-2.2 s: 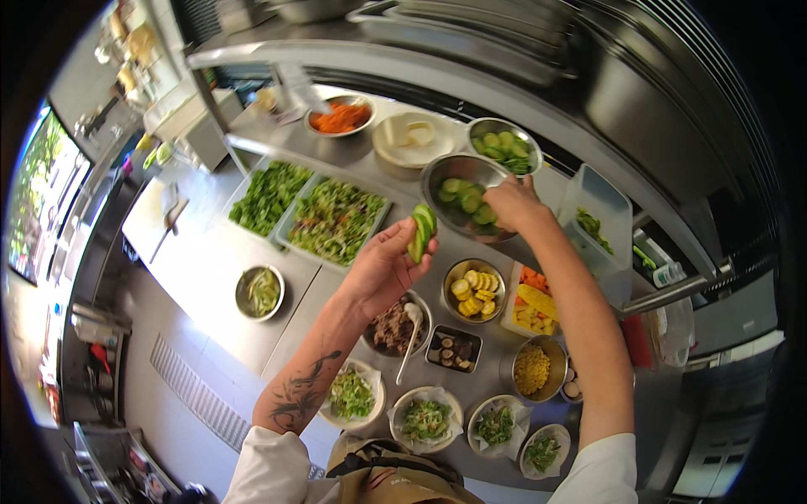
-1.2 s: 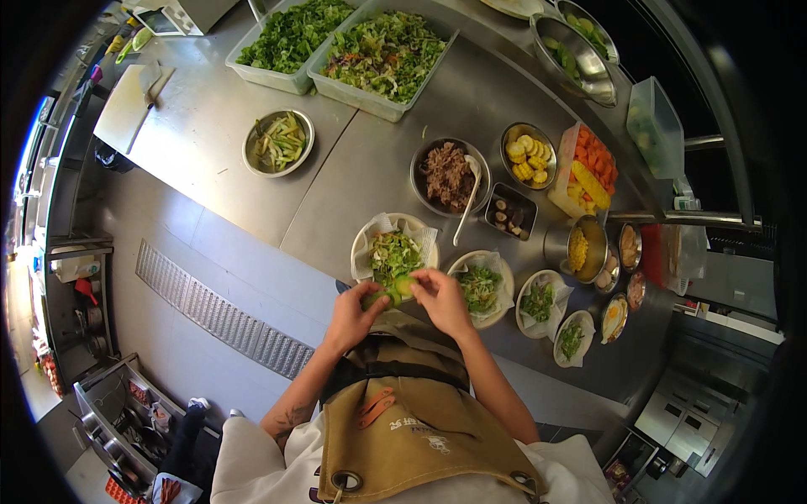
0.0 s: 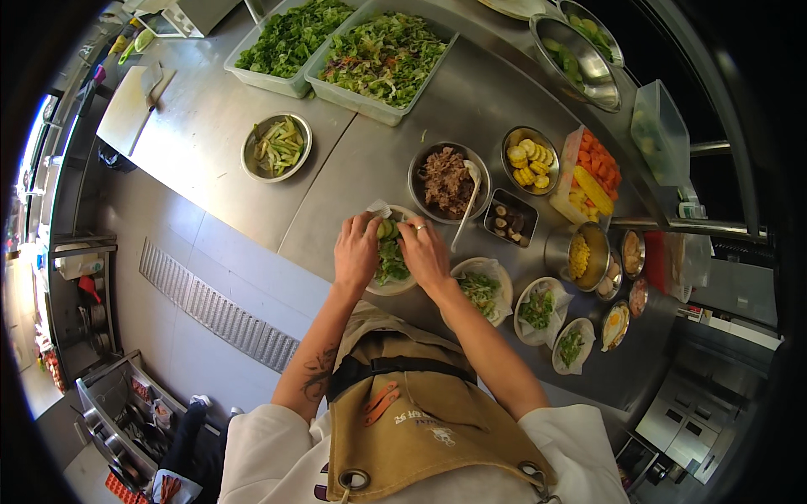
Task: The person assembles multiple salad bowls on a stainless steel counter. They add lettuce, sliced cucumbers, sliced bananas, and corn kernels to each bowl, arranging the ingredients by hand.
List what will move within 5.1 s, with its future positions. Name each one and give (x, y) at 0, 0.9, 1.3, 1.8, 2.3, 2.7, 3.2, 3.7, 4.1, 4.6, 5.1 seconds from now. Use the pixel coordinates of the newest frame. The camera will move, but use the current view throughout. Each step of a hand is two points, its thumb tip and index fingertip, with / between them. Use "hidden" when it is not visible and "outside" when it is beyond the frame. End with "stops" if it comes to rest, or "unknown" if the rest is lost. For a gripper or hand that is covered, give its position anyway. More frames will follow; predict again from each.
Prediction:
right hand: (403, 239)/(401, 223) (414, 236)/(411, 222) (410, 230)/(407, 222) (399, 219)/(403, 217) (404, 227)/(408, 221) (402, 226)/(408, 220) (394, 227)/(387, 206) (390, 226)/(395, 201) (402, 240)/(399, 223) (399, 227)/(409, 218) (395, 219)/(399, 206)

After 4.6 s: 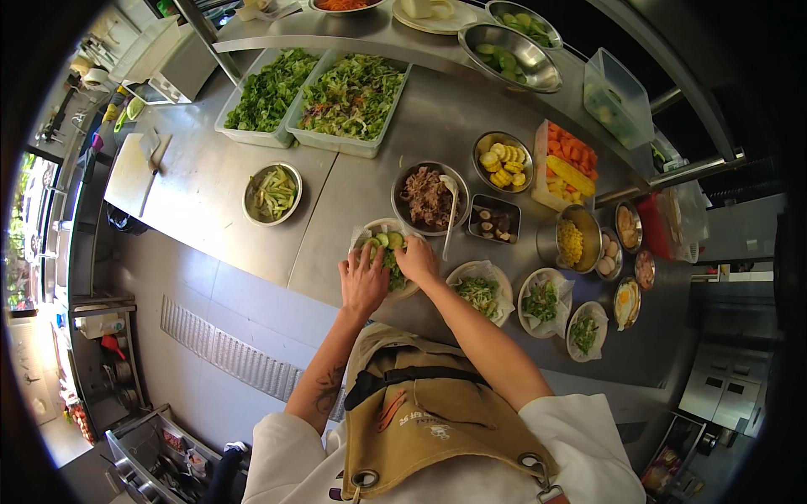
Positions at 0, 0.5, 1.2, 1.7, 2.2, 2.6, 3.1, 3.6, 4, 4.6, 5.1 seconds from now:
left hand: (384, 270)/(380, 247) (386, 270)/(385, 244) (345, 266)/(346, 259) (384, 252)/(387, 245) (393, 229)/(398, 221) (392, 231)/(397, 223) (392, 234)/(396, 227) stops
right hand: (397, 248)/(405, 239) (392, 241)/(394, 230) (556, 150)/(551, 145) (493, 77)/(495, 50) (529, 80)/(515, 55) (517, 85)/(507, 60) (512, 85)/(513, 62) (513, 70)/(514, 68) (503, 66)/(504, 57) (501, 81)/(495, 61) (518, 83)/(509, 63)

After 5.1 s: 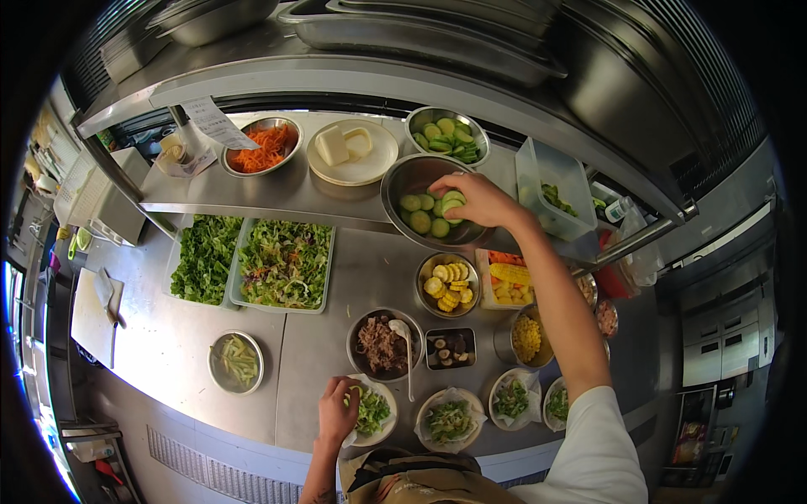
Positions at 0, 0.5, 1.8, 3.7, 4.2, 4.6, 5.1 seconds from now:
bunch of cucumber slices: (451, 203) (434, 216) (446, 437) (457, 406) (455, 413) (458, 402) (454, 399)
left hand: (356, 391)/(357, 385) (357, 391)/(360, 385) (438, 424)/(441, 411) (442, 406)/(450, 395) (447, 407)/(454, 399) (446, 399)/(454, 389) (437, 401)/(450, 388)
right hand: (447, 214)/(435, 192) (425, 228)/(423, 203) (435, 445)/(447, 434) (455, 408)/(455, 402) (456, 414)/(455, 406) (456, 403)/(455, 396) (453, 402)/(455, 394)

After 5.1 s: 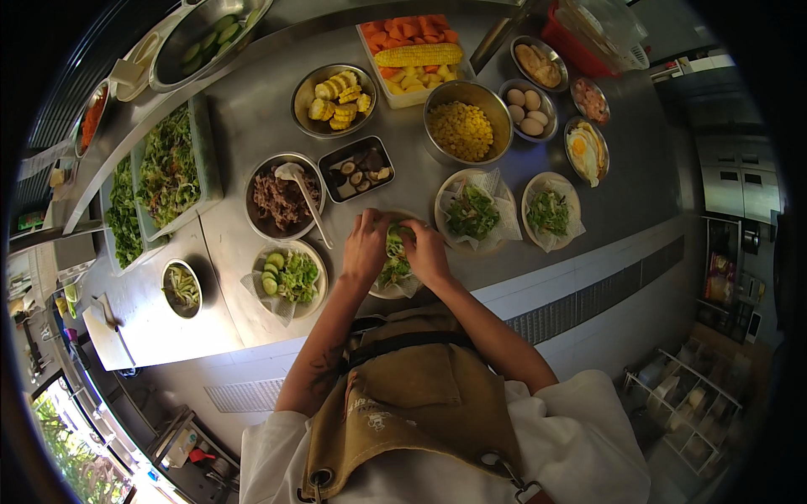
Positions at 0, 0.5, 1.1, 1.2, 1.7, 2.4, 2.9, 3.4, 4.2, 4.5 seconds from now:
bunch of cucumber slices: (398, 231) (381, 223) (385, 222) (385, 222) (386, 221) (393, 226) stops
bunch of cucumber slices: hidden hidden hidden hidden hidden hidden (211, 55) (228, 36) (250, 27) (249, 35)
left hand: (379, 238)/(390, 218) (383, 252)/(387, 233) (388, 259)/(391, 233) (389, 259)/(392, 233) (388, 267)/(392, 244) (362, 245)/(364, 235) (357, 239)/(357, 228) (344, 242)/(345, 232) (334, 252)/(336, 242) (336, 255)/(339, 245)
right hand: (402, 234)/(402, 223) (399, 227)/(398, 217) (407, 234)/(406, 223) (407, 232)/(406, 222) (409, 245)/(408, 233) outside (220, 68)/(203, 53) (233, 40)/(213, 34) (250, 33)/(246, 19) (253, 47)/(247, 31)

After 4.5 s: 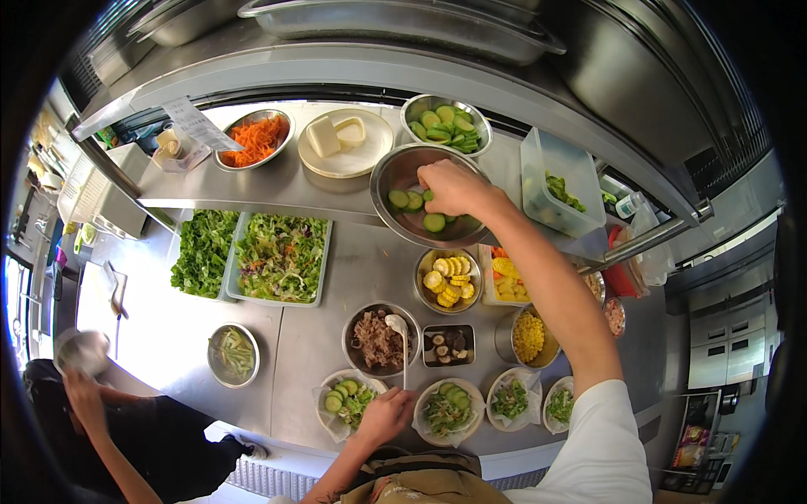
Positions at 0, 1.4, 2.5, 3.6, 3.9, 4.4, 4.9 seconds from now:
bunch of cucumber slices: (431, 195) (454, 191) (503, 428) (498, 378) stops
left hand: (410, 404)/(414, 397) (409, 403)/(412, 396) (500, 425)/(508, 420) (501, 382)/(496, 371) (497, 382)/(495, 372) stops
right hand: (430, 209)/(430, 189) (456, 214)/(441, 190) (510, 438)/(513, 419) (511, 381)/(512, 375) stops

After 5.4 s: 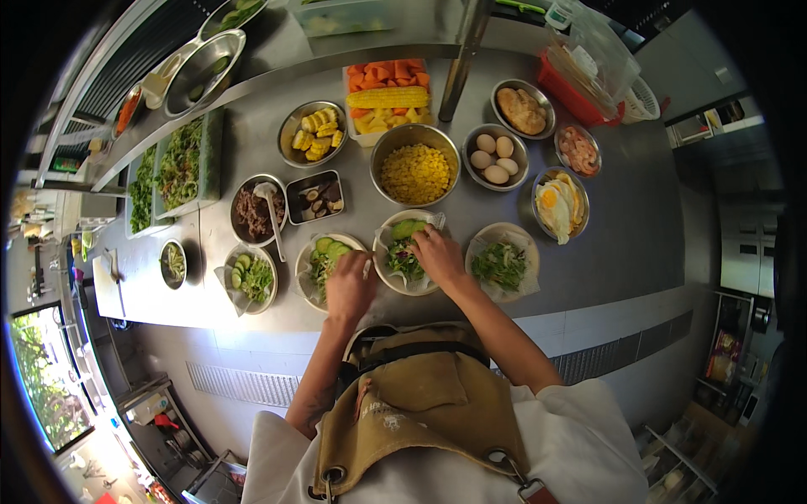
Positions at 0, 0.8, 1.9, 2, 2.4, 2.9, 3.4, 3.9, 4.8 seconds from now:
bunch of cucumber slices: hidden (198, 87) (220, 88) (218, 88) (213, 73) (235, 67) (193, 82) hidden hidden
left hand: (372, 265)/(372, 254) (351, 262)/(352, 255) (287, 248)/(288, 241) (287, 249)/(289, 241) (286, 252)/(287, 246) (282, 254)/(285, 248) (231, 286)/(232, 279) (207, 312)/(212, 309) (222, 306)/(227, 302)
right hand: (415, 246)/(416, 236) (311, 101)/(313, 96) (246, 100)/(247, 80) (245, 102)/(246, 82) (244, 80)/(239, 63) (263, 78)/(262, 59) (222, 80)/(217, 76) (236, 77)/(238, 72) (266, 64)/(272, 61)

